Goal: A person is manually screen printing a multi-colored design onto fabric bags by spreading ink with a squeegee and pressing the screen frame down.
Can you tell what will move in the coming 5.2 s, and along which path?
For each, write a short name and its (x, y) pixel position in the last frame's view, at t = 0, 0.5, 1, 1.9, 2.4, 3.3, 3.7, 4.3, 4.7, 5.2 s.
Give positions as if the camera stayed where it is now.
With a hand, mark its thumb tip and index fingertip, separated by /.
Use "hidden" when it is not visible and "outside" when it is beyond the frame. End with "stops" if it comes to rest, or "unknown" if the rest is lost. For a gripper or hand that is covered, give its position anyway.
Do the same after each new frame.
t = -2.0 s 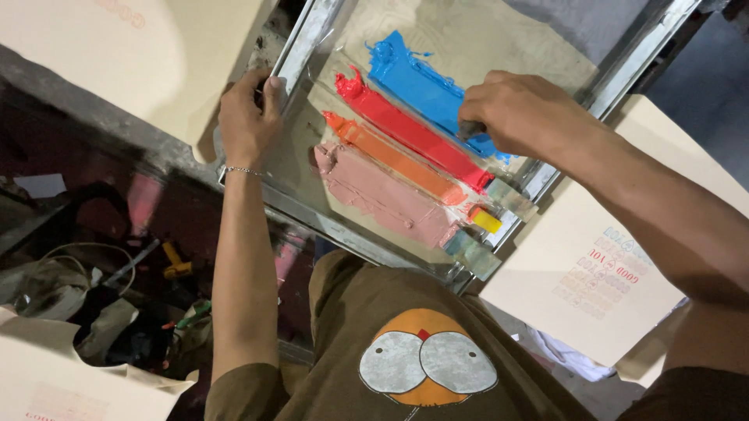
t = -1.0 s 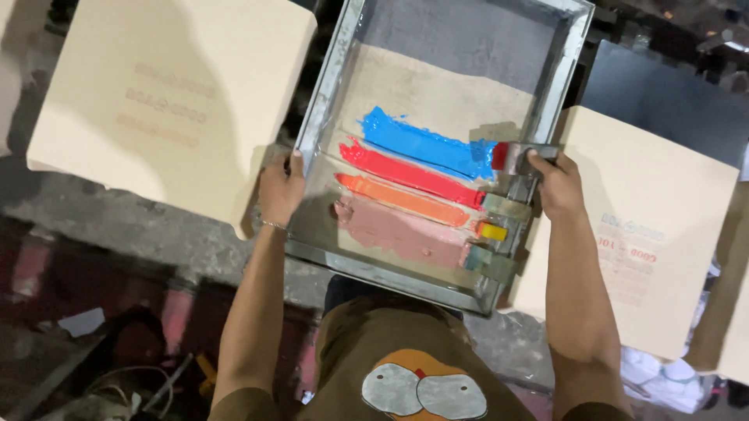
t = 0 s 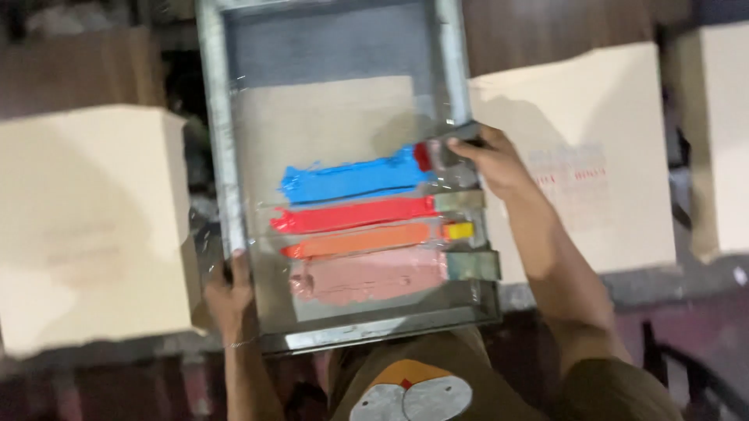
metal screen printing frame: (349, 164) (353, 154) (355, 146) (328, 167) (320, 168) (329, 162) (323, 165) (339, 164) (345, 163) (358, 157)
wide grey squeegee with red blade: (445, 149) (449, 143) (444, 140) (285, 206) (292, 209) (352, 183) (293, 206) (332, 197) (365, 192) (401, 171)
left hand: (238, 251)/(243, 261) (248, 247)/(252, 262) (246, 238)/(253, 260) (229, 233)/(235, 244) (229, 231)/(237, 244) (229, 231)/(234, 250) (226, 231)/(238, 248) (230, 229)/(239, 249) (230, 229)/(238, 246) (230, 228)/(238, 241)
right hand: (452, 144)/(455, 140) (458, 136)/(481, 113) (453, 133)/(463, 116) (299, 192)/(292, 198) (310, 181)/(302, 207) (377, 160)/(359, 193) (306, 182)/(306, 202) (351, 168)/(350, 201) (383, 167)/(380, 198) (411, 171)/(403, 166)

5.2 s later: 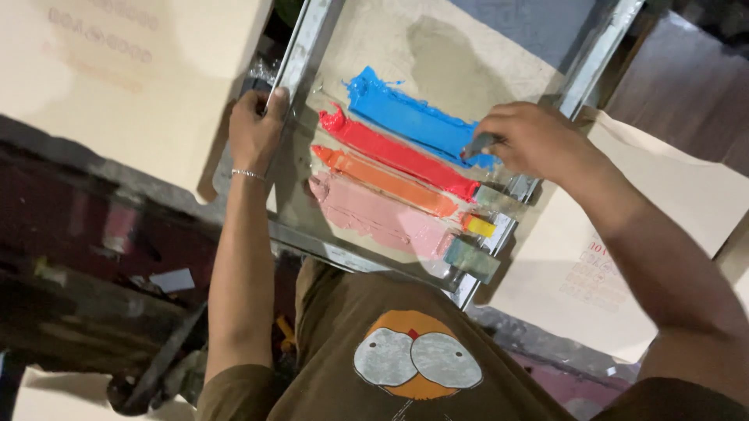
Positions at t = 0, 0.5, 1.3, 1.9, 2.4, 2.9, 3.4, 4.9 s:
metal screen printing frame: (442, 99) (431, 100) (427, 102) (420, 99) (399, 95) (409, 96) (413, 97) (432, 107)
wide grey squeegee with red blade: (481, 144) (528, 161) (523, 158) stops
narrow beige-green squeegee: (500, 201) (500, 201) (501, 201) (440, 163) (350, 132) (395, 151) (446, 176) (499, 189)
right hand: (486, 149)/(482, 138) (533, 162)/(556, 163) (493, 198)/(510, 193) (427, 165)/(436, 151) (363, 123)/(332, 133) (421, 143)/(390, 158) (460, 171)/(431, 177) (489, 195)/(495, 182)

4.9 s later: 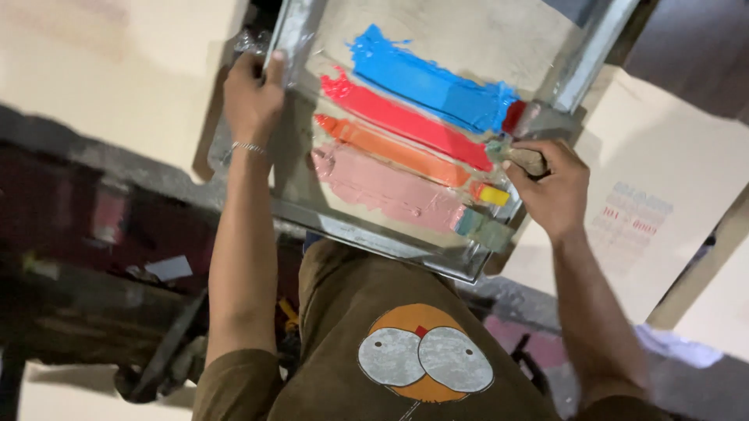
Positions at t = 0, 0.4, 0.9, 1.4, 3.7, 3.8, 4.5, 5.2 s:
metal screen printing frame: (445, 68) (432, 64) (433, 66) (417, 59) hidden (424, 69) (420, 64) (426, 66)
narrow beige-green squeegee: (515, 156) (517, 170) stops
small yellow squeegee: (491, 194) (491, 194) (490, 191) (474, 187) (420, 157) (444, 166) (360, 139) (401, 148)
right hand: (508, 161)/(514, 147) (524, 170)/(552, 166) (495, 196)/(497, 183) (472, 191)/(480, 182) (447, 154)/(420, 164) (471, 167)/(442, 171) (380, 135)/(372, 149) (400, 146)/(408, 155)

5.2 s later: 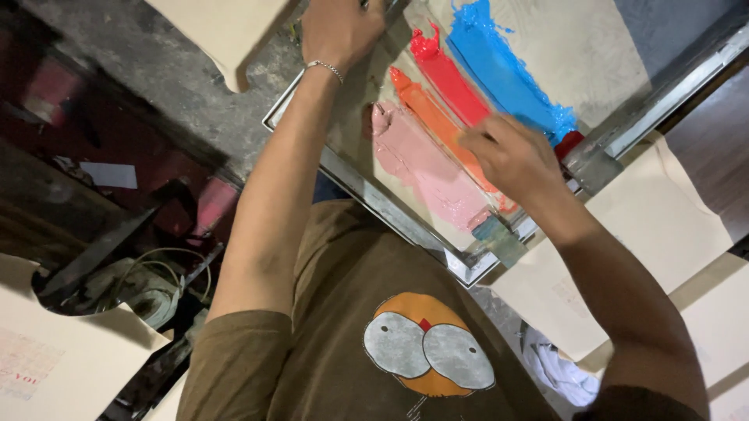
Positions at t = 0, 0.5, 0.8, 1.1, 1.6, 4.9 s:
small yellow squeegee: (466, 137) (448, 128) (492, 172) (525, 186) (537, 206) hidden
grey-green squeegee with teal blade: (499, 240) (499, 240) (499, 240) (499, 240) (499, 240) (453, 195)
right hand: (474, 134)/(474, 146) (491, 137)/(469, 145) (527, 188)/(499, 181) (528, 192)/(520, 181) (540, 218)/(552, 225) (468, 195)/(455, 201)

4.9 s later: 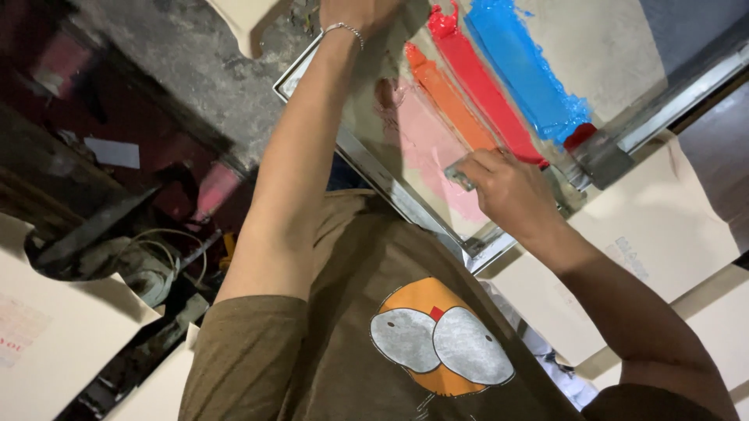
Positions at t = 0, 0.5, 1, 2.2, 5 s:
metal screen printing frame: hidden (554, 44) (572, 20) (604, 6) hidden
wide grey squeegee with red blade: (598, 154) (598, 154) (598, 154) (618, 141) (598, 136)
narrow beige-green squeegee: (563, 187) (563, 187) (563, 187) (582, 178) hidden
small yellow squeegee: hidden hidden (542, 187) (568, 196) hidden
grey-green squeegee with teal blade: (461, 175) (504, 195) (515, 214) (538, 217) (414, 116)
right hand: (478, 172)/(464, 177) (510, 205)/(510, 187) (525, 219)/(526, 216) (566, 224)/(574, 235) (423, 104)/(412, 114)

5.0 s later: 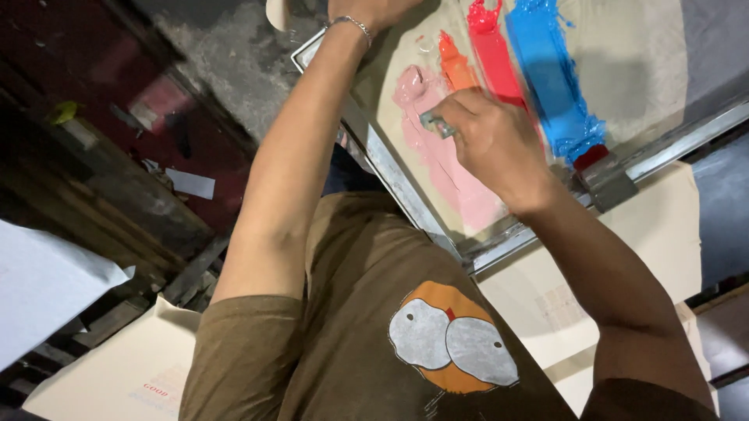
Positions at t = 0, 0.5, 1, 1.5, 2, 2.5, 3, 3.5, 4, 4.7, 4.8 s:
metal screen printing frame: hidden hidden hidden (583, 66) (578, 53) (581, 29) (576, 27) (568, 40) (573, 47) stops
small yellow squeegee: hidden hidden hidden (547, 208) (540, 207) (541, 148) (454, 41) (475, 98) (509, 165) (487, 106) (497, 129)
grey-green squeegee with teal blade: (438, 123) (469, 178) (501, 201) (503, 228) stops
right hand: (453, 114)/(440, 122) (481, 177)/(466, 176) (525, 209)/(503, 193) (516, 230)/(533, 234) (531, 216)/(547, 207) (538, 150)/(541, 138) (478, 45)/(453, 47) (505, 115)/(480, 113) (529, 186)/(508, 170) (510, 118)/(493, 119) (520, 136)/(501, 136)

